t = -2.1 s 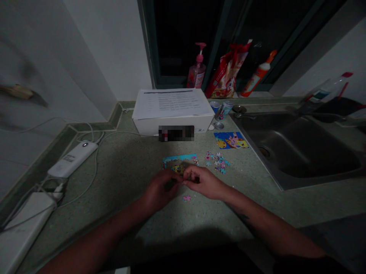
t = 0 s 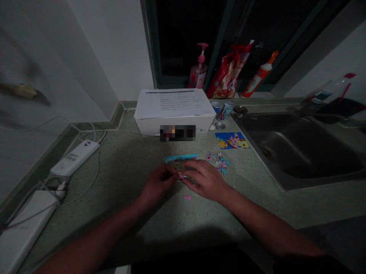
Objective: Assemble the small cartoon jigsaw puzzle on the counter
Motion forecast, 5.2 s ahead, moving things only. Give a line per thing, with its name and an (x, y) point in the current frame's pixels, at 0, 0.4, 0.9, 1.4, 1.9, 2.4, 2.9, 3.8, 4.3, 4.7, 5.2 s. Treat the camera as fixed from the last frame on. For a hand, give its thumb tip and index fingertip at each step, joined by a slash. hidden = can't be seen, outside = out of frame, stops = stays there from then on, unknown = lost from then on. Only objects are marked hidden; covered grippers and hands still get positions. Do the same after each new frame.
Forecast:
pale pink puzzle piece: (182, 176) (194, 165) (192, 171) stops
pink puzzle piece: (188, 198) (188, 198) (188, 198) (188, 198) (188, 198) (188, 198) (189, 200) (182, 176) stops
left hand: (178, 176)/(175, 176) (176, 179)/(181, 177) (180, 185)/(185, 182) (180, 186)/(186, 184) (182, 189)/(187, 186) (186, 196)/(187, 193) (188, 201)/(185, 200) (178, 176)/(174, 177) stops
right hand: (184, 179)/(181, 176) (195, 168)/(193, 164) (195, 172)/(192, 170) (196, 170)/(192, 170) (198, 170)/(192, 173) (202, 163)/(193, 161) (203, 160)/(196, 159) (186, 180)/(181, 174) (187, 178)/(182, 174) (186, 177)/(184, 175) (187, 178)/(185, 176)

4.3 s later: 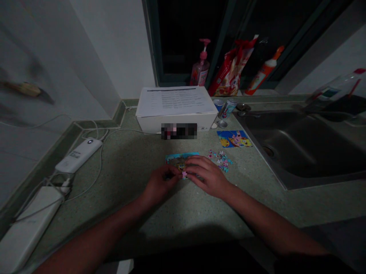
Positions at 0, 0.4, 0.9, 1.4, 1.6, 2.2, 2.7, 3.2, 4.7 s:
right hand: (188, 175)/(184, 171) (188, 175)/(185, 172) (188, 176)/(186, 174) (195, 167)/(191, 165) (204, 159)/(199, 154) (188, 177)/(185, 172) (188, 175)/(185, 173) (189, 173)/(187, 173) (186, 175)/(183, 170)

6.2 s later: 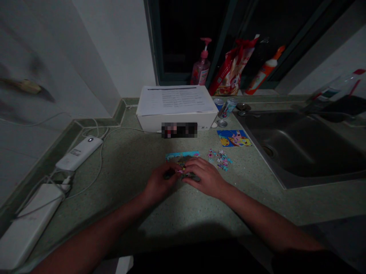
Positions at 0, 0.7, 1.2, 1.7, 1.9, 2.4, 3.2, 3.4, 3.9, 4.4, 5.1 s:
pink puzzle piece: (180, 171) (183, 174) (193, 163) (193, 163) (186, 170) (183, 173) (182, 171) (182, 171) (184, 168) (191, 164) (192, 162)
left hand: (180, 174)/(180, 172) (181, 175)/(181, 169) (179, 177)/(183, 176) (181, 180)/(185, 178) (180, 176)/(182, 172) (183, 177)/(183, 172) (181, 171)/(178, 174) (182, 171)/(178, 174) (178, 170)/(177, 170) (182, 180)/(184, 178) (181, 181)/(184, 179)
right hand: (183, 178)/(184, 174) (187, 178)/(185, 175) (194, 164)/(193, 162) (192, 165)/(192, 162) (188, 172)/(187, 168) (185, 174)/(184, 172) (185, 175)/(184, 170) (185, 175)/(183, 171) (188, 170)/(186, 166) (192, 165)/(191, 162) (196, 162)/(193, 159)

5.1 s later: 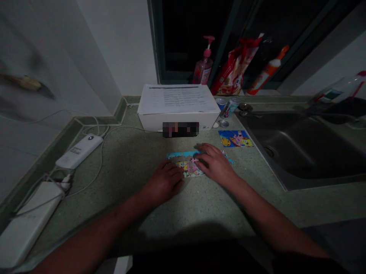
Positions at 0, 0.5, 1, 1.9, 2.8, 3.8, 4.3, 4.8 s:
pink puzzle piece: (193, 161) (192, 160) (191, 160) (190, 160) (193, 160) (195, 162) (193, 164) (187, 175)
right hand: (197, 162)/(194, 159) (194, 160)/(193, 158) (192, 160)/(190, 158) (190, 159)/(189, 156) (194, 160)/(193, 158) (196, 162)/(194, 159) (195, 165)/(192, 162) (189, 178)/(186, 174)

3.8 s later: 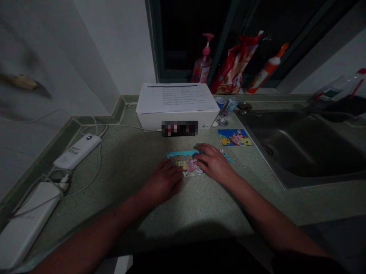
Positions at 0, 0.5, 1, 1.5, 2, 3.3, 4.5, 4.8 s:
pink puzzle piece: (194, 161) (193, 163) (185, 174) (188, 193) stops
pink patterned puzzle piece: hidden hidden hidden hidden hidden (213, 153) (192, 167) (186, 173)
left hand: (181, 180)/(184, 178) (181, 179)/(184, 178) (182, 176)/(182, 174) (186, 191)/(189, 195) (188, 196)/(189, 200) (189, 195)/(188, 197) (180, 175)/(182, 173) (182, 177)/(184, 172)
right hand: (195, 162)/(194, 158) (194, 165)/(191, 161) (188, 177)/(185, 174) (213, 153)/(209, 153) (212, 154)/(210, 153) (214, 155)/(212, 154) (192, 166)/(193, 166) (186, 171)/(188, 170)

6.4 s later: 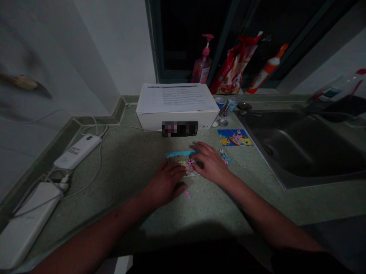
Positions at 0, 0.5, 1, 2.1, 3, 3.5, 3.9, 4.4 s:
left hand: (185, 186)/(188, 175) (185, 185)/(188, 175) (184, 184)/(188, 175) (181, 180)/(186, 175) stops
right hand: (194, 164)/(191, 161) (193, 164)/(191, 161) (192, 164)/(190, 161) (224, 144)/(220, 143) (228, 161)/(226, 160) (227, 160)/(227, 161) (229, 161)/(227, 162) (226, 164)/(224, 161)

